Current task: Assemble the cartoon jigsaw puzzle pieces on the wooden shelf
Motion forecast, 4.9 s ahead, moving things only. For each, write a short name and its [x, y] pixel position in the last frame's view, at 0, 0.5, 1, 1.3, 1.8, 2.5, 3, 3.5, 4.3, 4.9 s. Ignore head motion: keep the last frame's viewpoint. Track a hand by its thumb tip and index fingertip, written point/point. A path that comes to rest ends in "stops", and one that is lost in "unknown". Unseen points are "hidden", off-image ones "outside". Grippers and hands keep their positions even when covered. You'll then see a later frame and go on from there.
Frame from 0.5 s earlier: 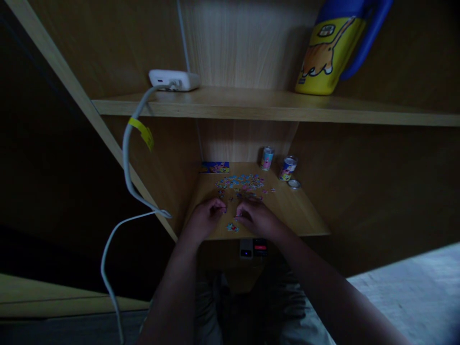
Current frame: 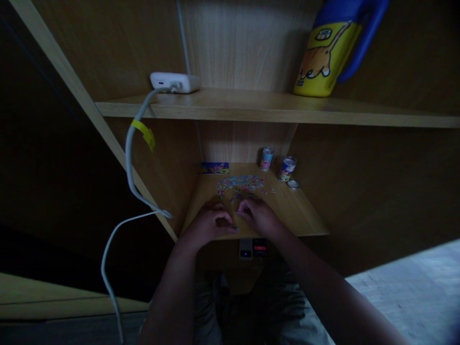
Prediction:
small section of joined jigsaw pieces: [232, 228] [235, 214] [235, 211] [234, 213] [233, 213] hidden hidden hidden hidden hidden
left hand: [236, 229]/[232, 226] [233, 219]/[232, 218] [232, 217]/[231, 218] [233, 216]/[231, 216] [231, 214]/[230, 217] [211, 203]/[212, 206] [209, 204]/[210, 204] [219, 212]/[226, 215] [229, 213]/[236, 207] [225, 208]/[228, 199]
right hand: [239, 213]/[240, 213] [240, 211]/[241, 212] [240, 212]/[239, 212] [237, 215]/[237, 215] [237, 216]/[237, 218] [241, 209]/[237, 210] [238, 214]/[232, 216] [240, 211]/[234, 210] [236, 213]/[232, 203] [236, 215]/[229, 207]

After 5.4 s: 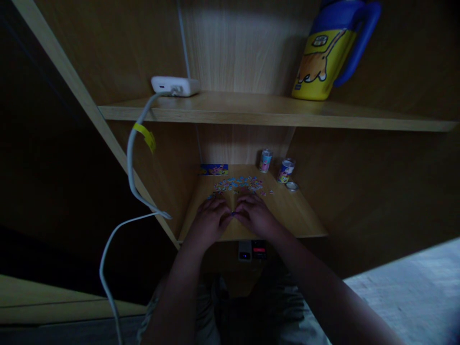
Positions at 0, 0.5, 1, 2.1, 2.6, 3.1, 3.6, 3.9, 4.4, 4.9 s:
left hand: [229, 217]/[231, 215] [228, 214]/[228, 212] [233, 221]/[236, 208] [238, 214]/[230, 196] [237, 212]/[229, 194] [237, 209]/[230, 193] [235, 196]/[230, 184] [234, 190]/[232, 181] [237, 194]/[237, 184] [238, 194]/[239, 186]
right hand: [235, 215]/[236, 213] [238, 212]/[236, 213] [240, 211]/[234, 206] [241, 200]/[255, 189] [244, 198]/[257, 188] [249, 201]/[257, 187] [240, 194]/[249, 181] [242, 190]/[251, 179] [240, 190]/[248, 179] [239, 192]/[242, 181]

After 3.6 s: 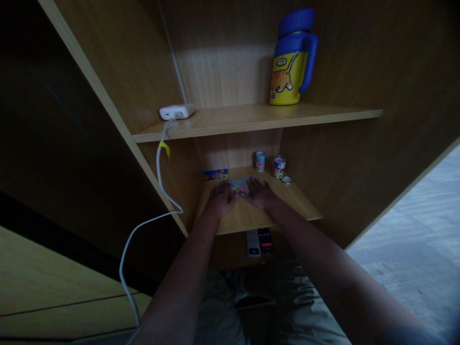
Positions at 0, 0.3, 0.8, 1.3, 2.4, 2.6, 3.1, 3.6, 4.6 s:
left hand: [237, 195]/[232, 185] [236, 190]/[233, 183] [238, 193]/[238, 185] [240, 193]/[240, 186] [241, 194]/[241, 187] [241, 194]/[241, 186] [241, 187]/[242, 182] [220, 182]/[221, 176] [239, 197]/[241, 195]
right hand: [241, 193]/[248, 181] [242, 189]/[250, 178] [241, 189]/[247, 179] [240, 191]/[242, 182] [243, 187]/[248, 177] [242, 185]/[247, 176] [242, 185]/[245, 177] [250, 181]/[250, 177] [249, 189]/[246, 181]

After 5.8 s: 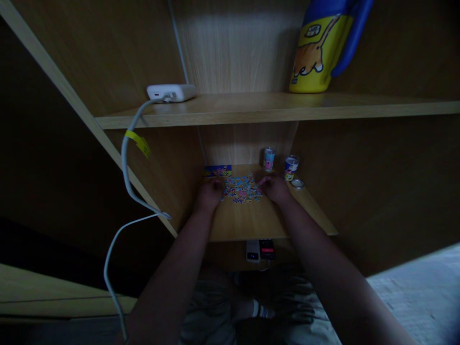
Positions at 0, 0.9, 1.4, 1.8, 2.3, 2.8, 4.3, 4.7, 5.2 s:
left hand: [220, 183]/[224, 185] [231, 189]/[233, 187] [226, 189]/[230, 186] [231, 190]/[231, 190] [230, 190]/[230, 192] [231, 190]/[231, 192] [220, 178]/[217, 178] [221, 179]/[220, 178] [246, 194]/[242, 193]
right hand: [260, 187]/[260, 186] [261, 186]/[259, 186] [262, 185]/[258, 187] [262, 186]/[258, 187] [262, 186]/[258, 188] [261, 186]/[258, 187] [269, 181]/[269, 182] [268, 180]/[267, 180] [244, 192]/[244, 192]

